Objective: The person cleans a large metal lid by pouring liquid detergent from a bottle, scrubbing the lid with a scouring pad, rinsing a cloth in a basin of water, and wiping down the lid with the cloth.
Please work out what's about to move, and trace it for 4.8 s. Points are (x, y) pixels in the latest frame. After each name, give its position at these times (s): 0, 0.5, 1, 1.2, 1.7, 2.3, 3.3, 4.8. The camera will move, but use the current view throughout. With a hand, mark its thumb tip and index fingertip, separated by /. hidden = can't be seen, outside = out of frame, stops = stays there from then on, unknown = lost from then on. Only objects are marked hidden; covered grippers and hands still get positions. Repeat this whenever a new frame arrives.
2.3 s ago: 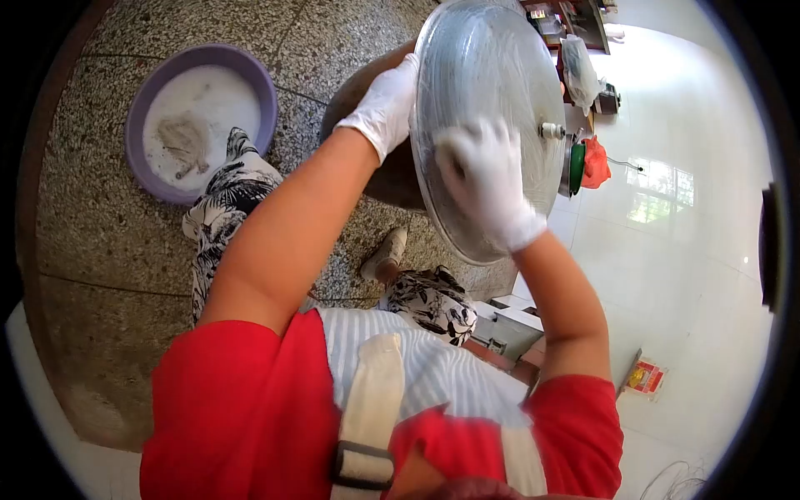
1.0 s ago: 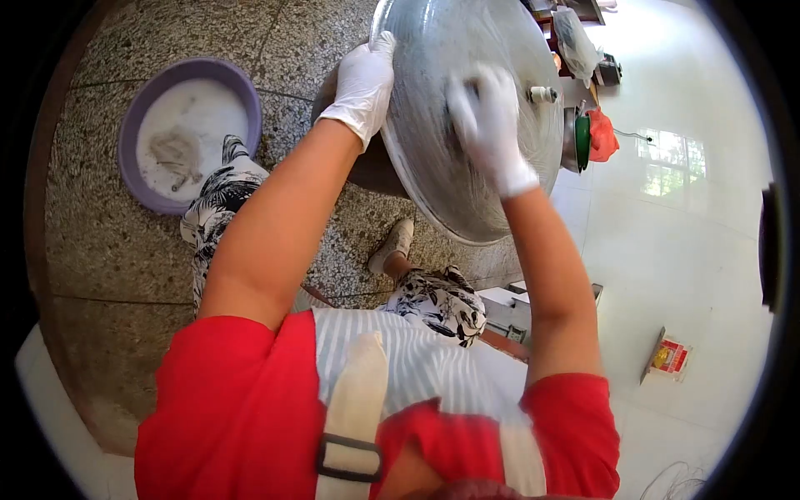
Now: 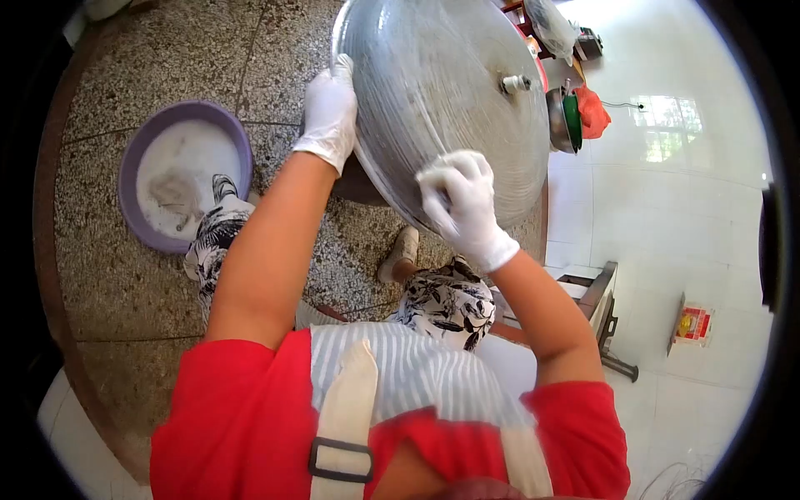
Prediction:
large metal lid: (444, 102) (439, 109) (441, 108) (456, 103) (462, 104) (467, 104) (456, 114) (455, 125)
steel wool scouring pad: (442, 190) (412, 16) (463, 41) (464, 111) (449, 42) (490, 148) (518, 176) hidden
left hand: (342, 53)/(366, 69) (344, 59)/(362, 74) (344, 56)/(362, 72) (339, 60)/(353, 86) (344, 61)/(356, 78) stops
right hand: (428, 187)/(426, 182) outside/(410, 2) (463, 25)/(461, 28) (462, 105)/(460, 99) (443, 30)/(449, 35) (493, 136)/(491, 145) (523, 163)/(516, 172) (471, 165)/(471, 171)

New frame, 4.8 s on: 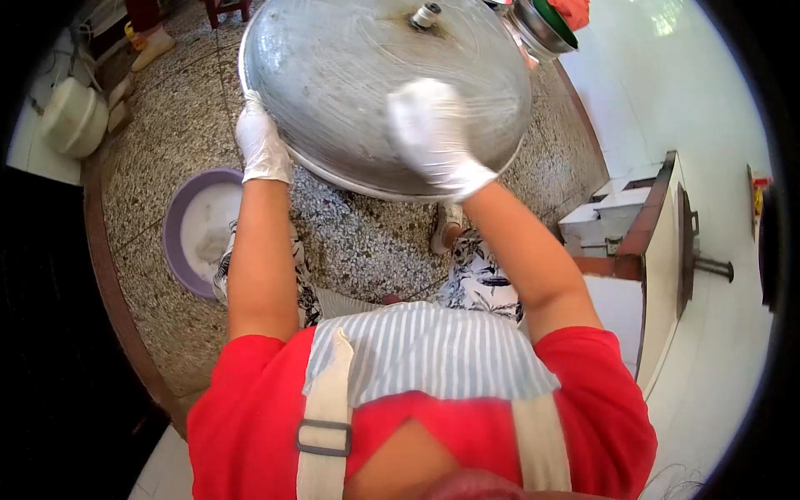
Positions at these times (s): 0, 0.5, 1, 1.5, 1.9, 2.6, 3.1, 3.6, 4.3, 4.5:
large metal lid: (385, 81) (386, 84) (385, 86) (384, 84) (389, 84) (384, 85) (382, 92) (384, 88) (394, 88) (400, 89)
steel wool scouring pad: hidden hidden (499, 120) (499, 98) hidden hidden hidden hidden (506, 178) (527, 155)
left hand: (250, 86)/(274, 93) (242, 88)/(270, 91) (246, 90)/(267, 90) (244, 91)/(266, 92) (245, 91)/(265, 91) (243, 90)/(266, 91) (243, 89)/(267, 95) (245, 89)/(268, 90) (275, 131)/(284, 132) (296, 152)/(307, 149)
right hand: (394, 110)/(403, 115) (483, 115)/(487, 123) (499, 104)/(501, 114) (500, 82)/(499, 92) (337, 116)/(348, 113) (359, 118)/(365, 122) (321, 153)/(320, 149) (381, 144)/(389, 157) (524, 157)/(512, 154) (545, 144)/(535, 144)

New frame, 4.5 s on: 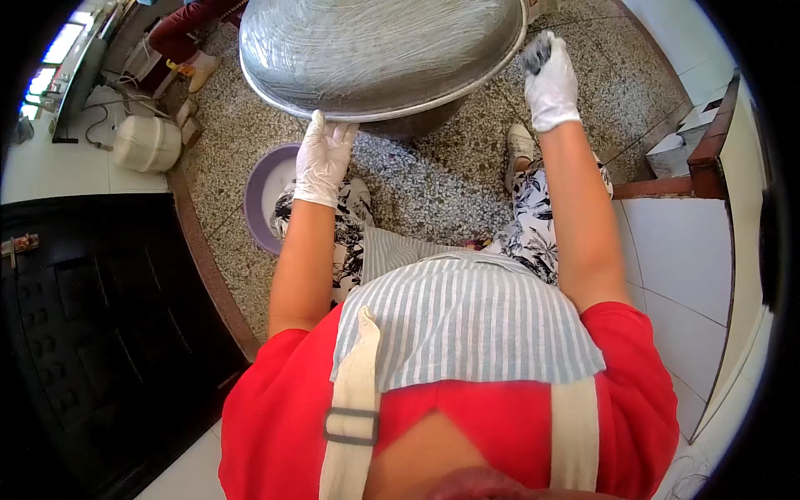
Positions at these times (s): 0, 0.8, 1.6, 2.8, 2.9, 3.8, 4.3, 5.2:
large metal lid: (381, 31) (382, 25) (389, 25) outside outside (402, 11) (392, 12) (389, 11)
steel wool scouring pad: (538, 54) (488, 4) hidden (483, 69) (459, 75) (381, 29) (401, 27) (400, 25)
left hand: (309, 112)/(326, 108) (325, 104)/(346, 92) (321, 111)/(348, 99) (437, 92)/(455, 91) (437, 78)/(451, 75) (400, 30)/outside (411, 32)/(403, 9) (413, 33)/(403, 14)
right hand: (553, 36)/(540, 38) outside (349, 79)/(337, 64) (504, 50)/(463, 24) (488, 58)/(449, 32) (540, 35)/(515, 33) (525, 37)/(501, 34) (520, 42)/(498, 40)

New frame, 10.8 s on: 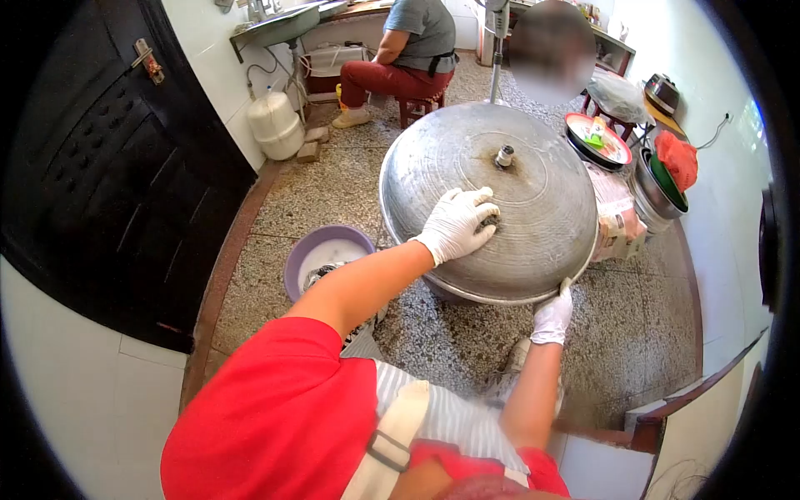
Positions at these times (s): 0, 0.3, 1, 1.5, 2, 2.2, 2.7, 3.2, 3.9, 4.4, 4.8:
large metal lid: (489, 201) (490, 201) (491, 201) (488, 201) (488, 201) (489, 199) (493, 201) (495, 202) (510, 212) (512, 215) (521, 215)
steel wool scouring pad: (489, 220) (488, 220) (487, 221) (488, 221) (489, 221) (487, 220) (487, 220) (488, 221) (504, 266) (583, 239) (562, 241)
left hand: (491, 229)/(494, 212) (491, 229)/(495, 211) (491, 229)/(494, 212) (490, 229)/(493, 212) (492, 228)/(496, 211) (491, 229)/(494, 212) (490, 228)/(494, 211) (491, 231)/(496, 210) (501, 272)/(518, 266) (582, 244)/(588, 242) (559, 249)/(566, 246)

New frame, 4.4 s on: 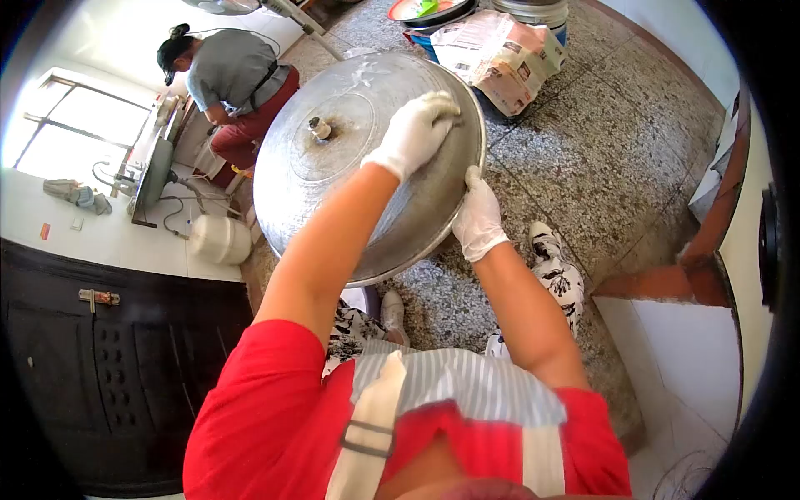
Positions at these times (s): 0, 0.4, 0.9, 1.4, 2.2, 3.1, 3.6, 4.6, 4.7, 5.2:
large metal lid: (369, 165) (372, 159) (373, 160) (375, 161) (374, 160) (375, 157) (375, 167) (360, 170) (359, 170) (323, 206)
steel wool scouring pad: (446, 117) (420, 145) (415, 197) (443, 121) (417, 187) (356, 241) (334, 237) (296, 231) (270, 250) (398, 288)
left hand: (449, 123)/(456, 114) (424, 155)/(430, 144) (414, 201)/(425, 192) (444, 124)/(452, 117) (420, 192)/(428, 184) (360, 253)/(362, 248) (439, 207)/(451, 204) (296, 238)/(295, 225) (275, 251)/(270, 241) (399, 299)/(397, 274)

